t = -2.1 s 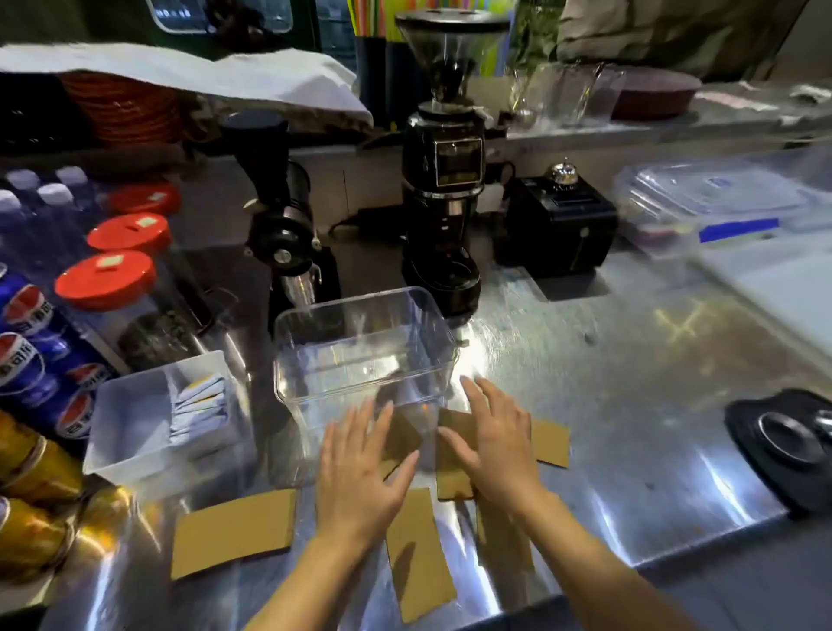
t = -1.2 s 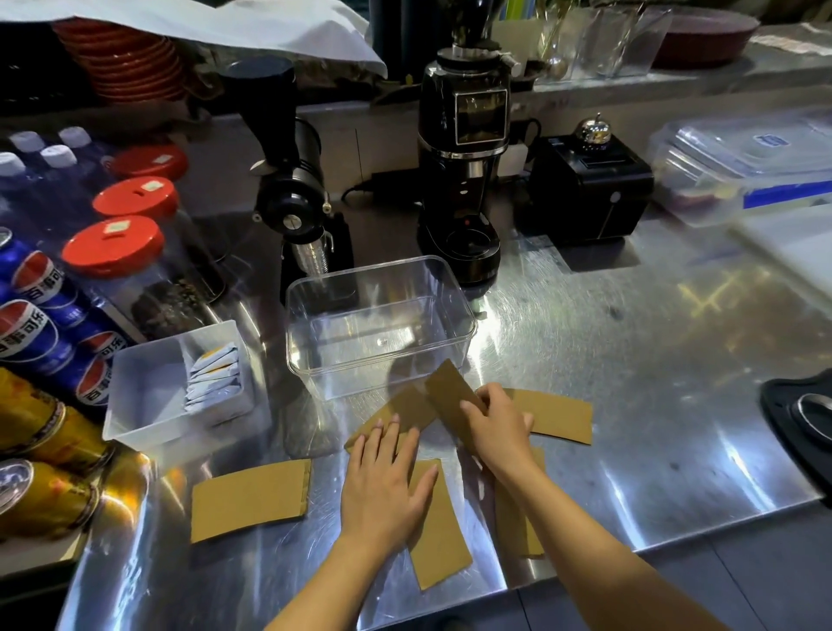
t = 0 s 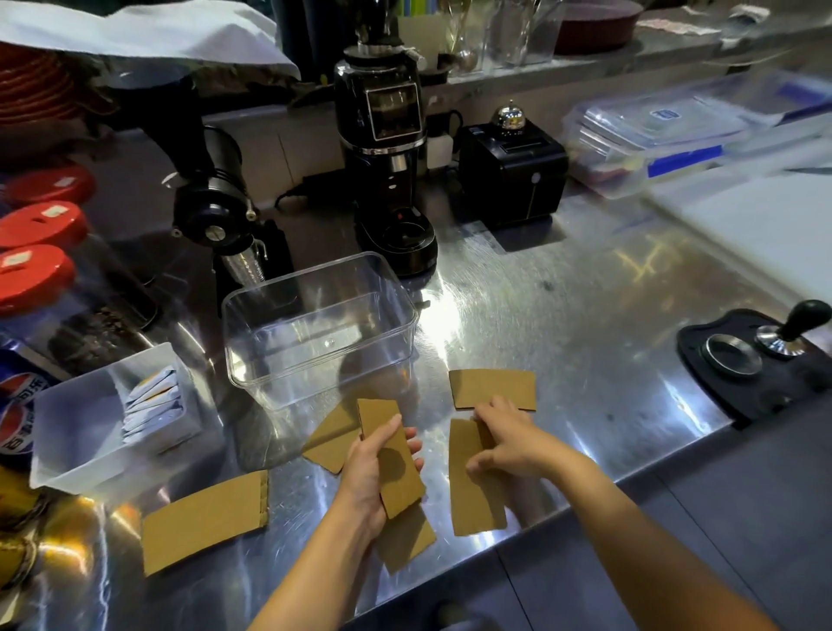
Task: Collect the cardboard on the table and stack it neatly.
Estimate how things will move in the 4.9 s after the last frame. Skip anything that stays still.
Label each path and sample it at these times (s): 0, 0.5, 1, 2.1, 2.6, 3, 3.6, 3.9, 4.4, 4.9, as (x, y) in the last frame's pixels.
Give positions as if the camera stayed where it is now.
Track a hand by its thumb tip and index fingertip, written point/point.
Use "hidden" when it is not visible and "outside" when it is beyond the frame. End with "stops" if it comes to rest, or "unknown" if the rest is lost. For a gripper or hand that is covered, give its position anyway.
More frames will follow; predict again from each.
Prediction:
brown cardboard sleeve: (474, 477) (436, 457) (407, 462) (396, 473) hidden hidden hidden hidden hidden hidden
brown cardboard sleeve: (493, 388) (493, 388) (487, 389) (417, 403) (345, 474) (300, 501) hidden hidden hidden hidden
brown cardboard sleeve: (404, 533) (404, 533) (404, 533) (404, 533) (404, 533) (393, 518) (337, 512) (281, 538) (247, 558) hidden
brown cardboard sleeve: (341, 422) (341, 422) (341, 422) (341, 422) (341, 422) (341, 422) (341, 422) (340, 418) (340, 422) (333, 473)
left hand: (404, 417)/(414, 430) (454, 464)/(448, 435) (430, 445)/(422, 408) (421, 438)/(411, 416) (372, 462)/(380, 433) (307, 459)/(300, 442) (346, 483)/(359, 461) (306, 489)/(303, 446) (265, 490)/(272, 472) (299, 434)/(334, 444)
right hand: (461, 462)/(468, 430) (430, 414)/(434, 397) (483, 412)/(497, 358) (437, 389)/(437, 359) (365, 424)/(366, 390) (397, 519)/(386, 451) (330, 462)/(328, 443) (333, 432)/(361, 403) (346, 434)/(374, 399) (331, 421)/(331, 416)

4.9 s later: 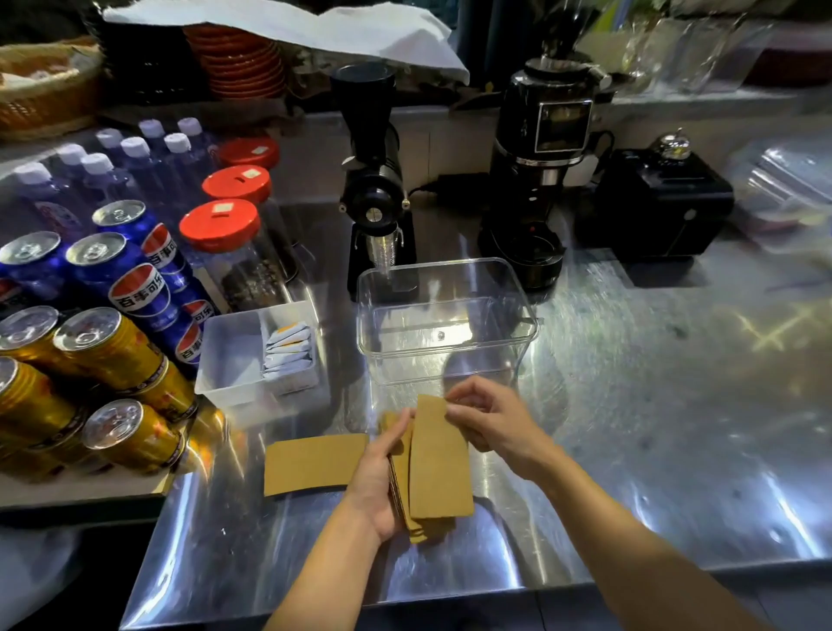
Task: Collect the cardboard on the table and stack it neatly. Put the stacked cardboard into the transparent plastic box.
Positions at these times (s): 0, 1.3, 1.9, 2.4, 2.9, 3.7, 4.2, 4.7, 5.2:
brown cardboard sleeve: (439, 458) (488, 451) (482, 452) (488, 453) (436, 425) (311, 463) (363, 449) (472, 429) (480, 436)
small stack of cardboard sleeves: (315, 463) (315, 463) (315, 463) (315, 463) (315, 463) (315, 463) (364, 463) (473, 412) (480, 420)
left hand: (416, 413)/(446, 431) (451, 423)/(466, 439) (468, 460)/(448, 433) (452, 457)/(454, 435) (394, 421)/(376, 387) (269, 450)/(250, 443) (350, 467)/(344, 447) (452, 443)/(440, 410) (460, 408)/(457, 403)
right hand: (444, 409)/(446, 405) (512, 422)/(513, 420) (509, 428)/(507, 434) (523, 463)/(524, 444) (470, 428)/(475, 411) (349, 435)/(370, 429) (382, 454)/(384, 441) (492, 447)/(506, 421) (499, 403)/(498, 413)

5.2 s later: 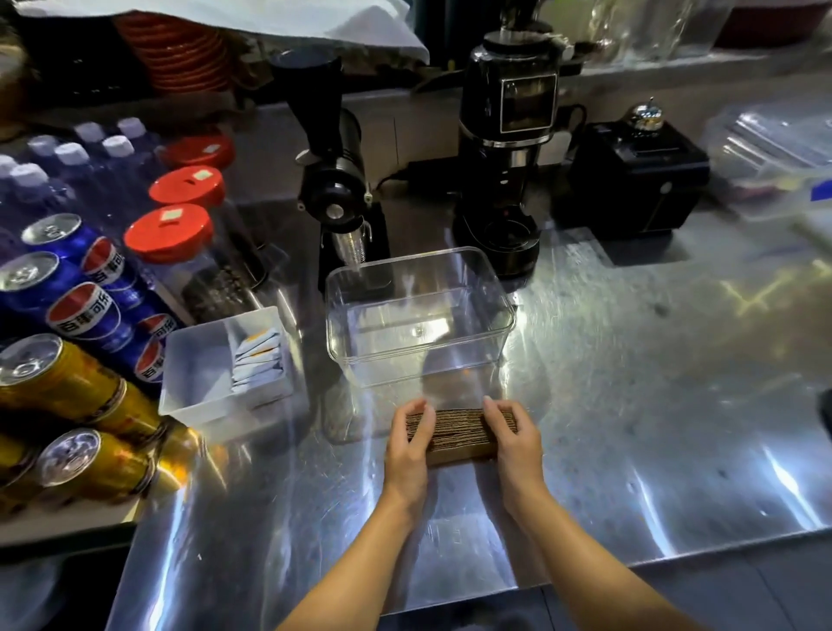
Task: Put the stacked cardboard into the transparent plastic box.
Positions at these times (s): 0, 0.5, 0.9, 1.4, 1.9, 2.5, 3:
brown cardboard sleeve: (460, 437) (455, 437) (453, 436) (456, 435) (444, 364) (410, 295) (407, 304)
small stack of cardboard sleeves: (460, 420) (455, 420) (452, 419) (456, 418) (444, 348) (410, 297) (406, 296)
left hand: (437, 409)/(436, 403) (423, 401)/(436, 409) (425, 462)/(424, 425) (428, 459)/(424, 424) (413, 381)/(407, 351) (382, 301)/(382, 299) (379, 300)/(374, 308)
right hand: (479, 400)/(478, 410) (482, 398)/(473, 413) (481, 395)/(475, 416) (489, 462)/(486, 402) (483, 372)/(486, 338) (441, 292)/(436, 297) (433, 295)/(440, 303)

